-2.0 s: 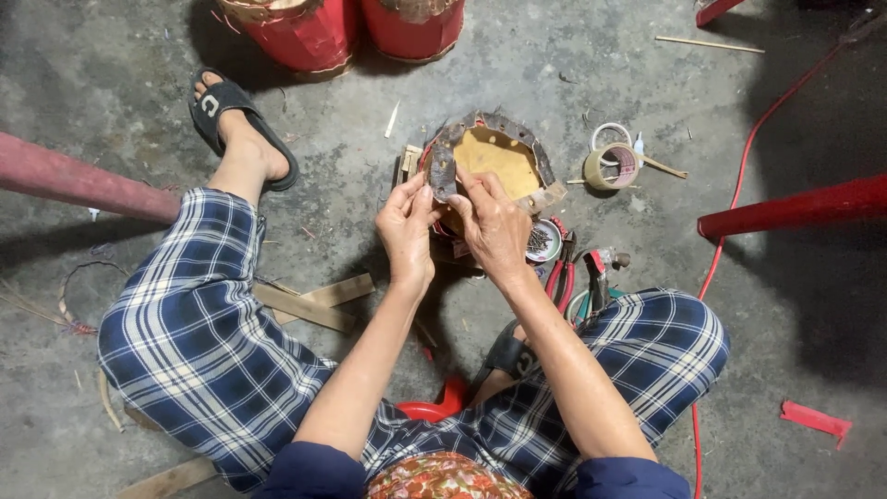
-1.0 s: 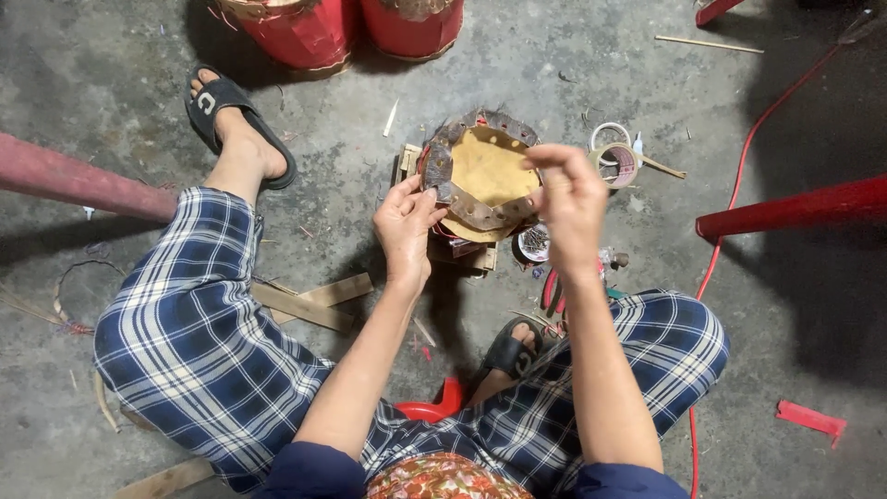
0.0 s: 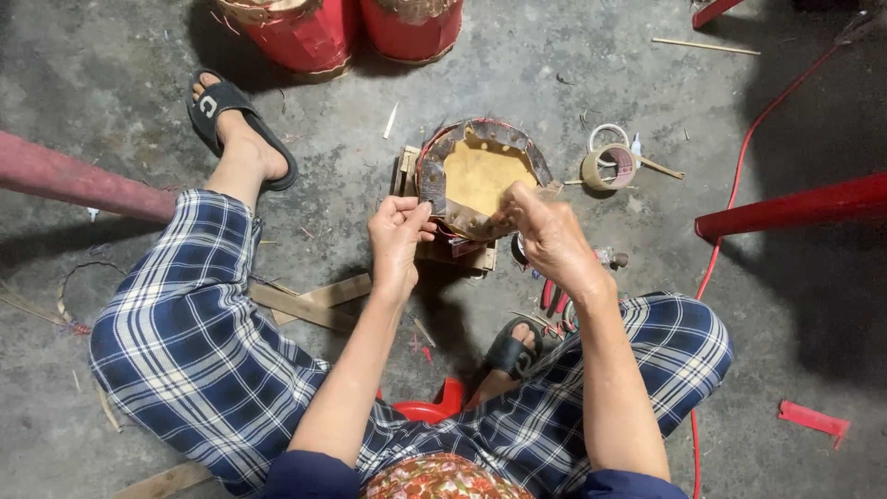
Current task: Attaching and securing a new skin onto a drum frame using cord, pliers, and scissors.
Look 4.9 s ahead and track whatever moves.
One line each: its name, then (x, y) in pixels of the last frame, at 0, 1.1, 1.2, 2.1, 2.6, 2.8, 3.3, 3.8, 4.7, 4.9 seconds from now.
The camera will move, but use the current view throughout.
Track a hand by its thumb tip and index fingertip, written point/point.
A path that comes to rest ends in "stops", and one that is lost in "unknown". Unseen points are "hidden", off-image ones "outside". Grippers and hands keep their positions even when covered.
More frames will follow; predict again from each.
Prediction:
right hand: (517, 211)/(493, 200) (624, 156)/(650, 120) (639, 159)/(672, 123) (493, 197)/(494, 184) (442, 194)/(443, 189) (438, 197)/(442, 191) (448, 196)/(452, 190) (447, 203)/(450, 199) (438, 207)/(434, 202) (439, 201)/(437, 199)

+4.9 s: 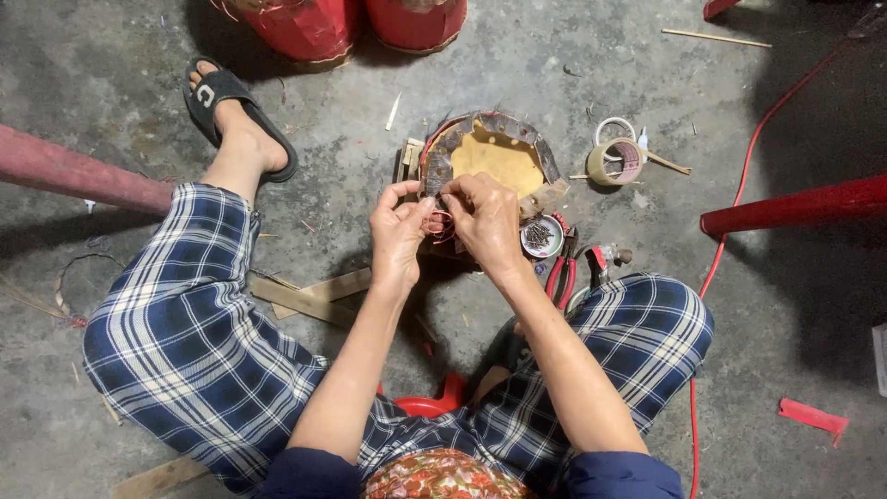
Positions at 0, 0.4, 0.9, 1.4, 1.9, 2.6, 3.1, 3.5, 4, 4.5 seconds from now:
left hand: (430, 201)/(417, 185) (429, 217)/(414, 186) (429, 215)/(410, 185) (429, 218)/(410, 181) (438, 230)/(424, 180) (431, 211)/(416, 164) (435, 213)/(423, 169) (427, 205)/(412, 188) (428, 203)/(416, 194) (427, 207)/(412, 187)
right hand: (446, 197)/(443, 194) (440, 198)/(443, 196) (443, 202)/(439, 192) (437, 199)/(440, 200) (442, 204)/(448, 196) (449, 200)/(446, 194) (450, 198)/(446, 191) (464, 202)/(461, 185) (461, 210)/(455, 200) (441, 220)/(445, 199)

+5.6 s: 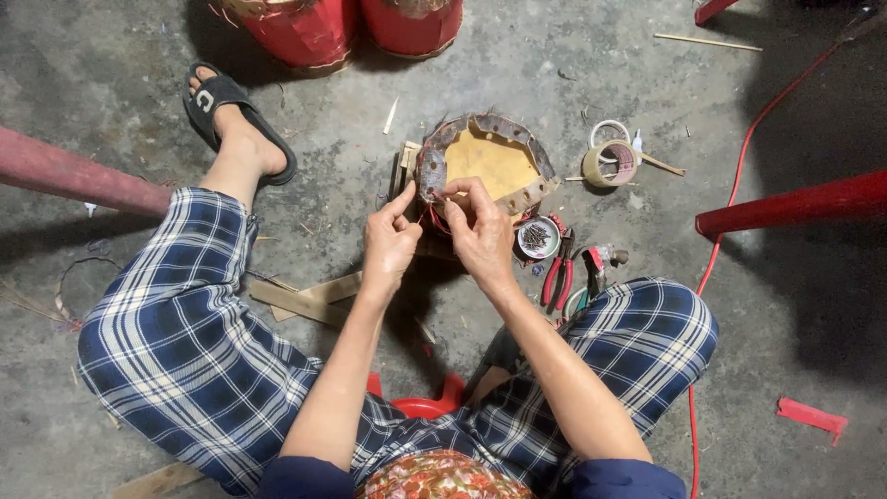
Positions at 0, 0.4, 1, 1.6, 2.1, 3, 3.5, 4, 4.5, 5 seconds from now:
left hand: (414, 233)/(412, 187) (411, 228)/(405, 186) (415, 187)/(427, 167) (435, 200)/(443, 197) (430, 194)/(436, 191) (417, 190)/(417, 192) (410, 173)/(411, 180) (405, 174)/(409, 180) (412, 184)/(410, 181) (421, 189)/(418, 194)
right hand: (450, 206)/(444, 194) (425, 221)/(420, 210) (419, 222)/(419, 220) (445, 204)/(442, 202) (443, 204)/(439, 200) (450, 212)/(456, 215) (451, 240)/(458, 252) (459, 234)/(461, 245) (447, 241)/(461, 244) (454, 233)/(432, 217)

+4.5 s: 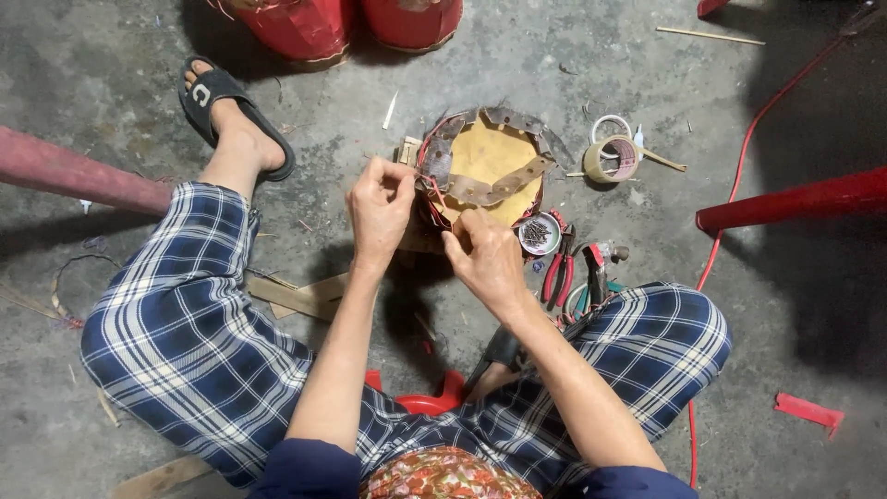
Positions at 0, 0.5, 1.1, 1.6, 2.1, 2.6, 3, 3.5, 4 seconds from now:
left hand: (411, 180)/(409, 177) (421, 184)/(417, 189) (443, 199)/(435, 182) (428, 184)/(425, 172) (423, 187)/(423, 181) (425, 191)/(426, 178) (427, 182)/(436, 183) (429, 181)/(432, 183) (420, 183)/(414, 188)
right hand: (446, 236)/(461, 240) (453, 228)/(432, 212) (447, 187)/(441, 180) (441, 186)/(438, 165) (428, 193)/(433, 190) (430, 189)/(440, 185) (434, 186)/(444, 186) (443, 182)/(433, 186) (437, 187)/(440, 181)

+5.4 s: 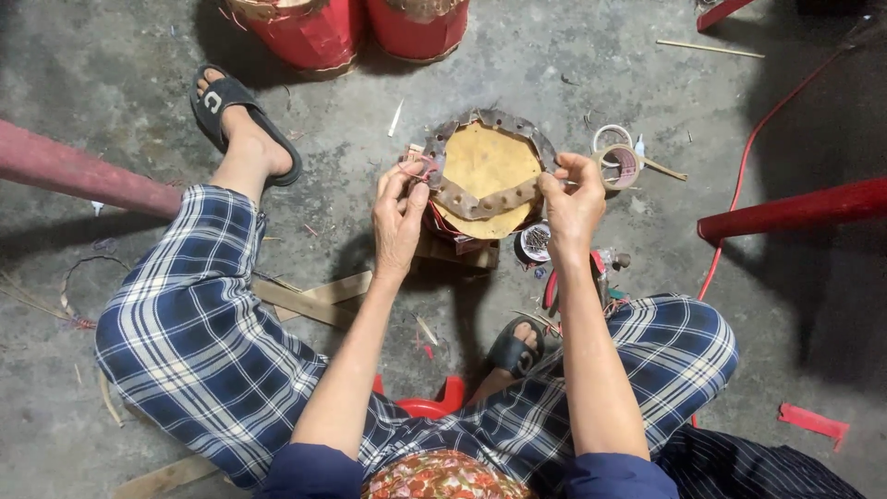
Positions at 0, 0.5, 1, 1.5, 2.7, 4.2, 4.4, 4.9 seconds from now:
left hand: (426, 182)/(423, 163) (467, 199)/(409, 150) (469, 204)/(412, 154) (463, 200)/(412, 156) (458, 198)/(415, 155) (528, 234)/(510, 213) stops
right hand: (544, 175)/(561, 156) (540, 205)/(556, 182) (569, 175)/(574, 148) (538, 203)/(553, 173) (525, 230)/(546, 172) (551, 184)/(561, 164) (559, 181)/(565, 164) (556, 181)/(559, 170)

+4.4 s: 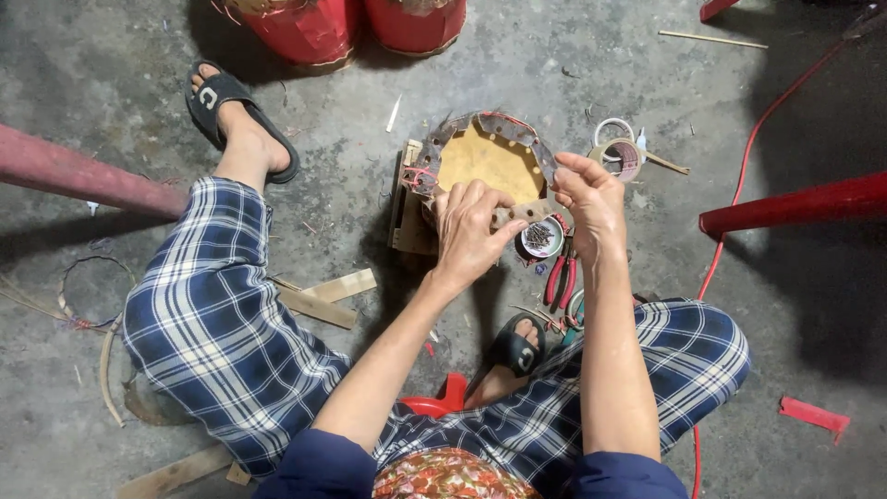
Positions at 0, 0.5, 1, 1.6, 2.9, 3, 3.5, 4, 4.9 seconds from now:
red-handled scissors: (561, 274) (561, 274) (561, 274) (561, 274) (561, 274) (561, 274) (563, 266) (563, 265) (615, 232)
left hand: (525, 227)/(510, 207) (523, 228)/(507, 208) (525, 231)/(510, 210) (524, 232)/(514, 210) (544, 169)/(524, 178) stops
right hand: (557, 175)/(563, 158) (554, 175)/(557, 165) (552, 175)/(555, 167) (547, 175)/(552, 171) (541, 180)/(545, 185) (542, 180)/(546, 187) (546, 271)/(578, 281) (542, 281)/(572, 283) (625, 276)/(591, 226)

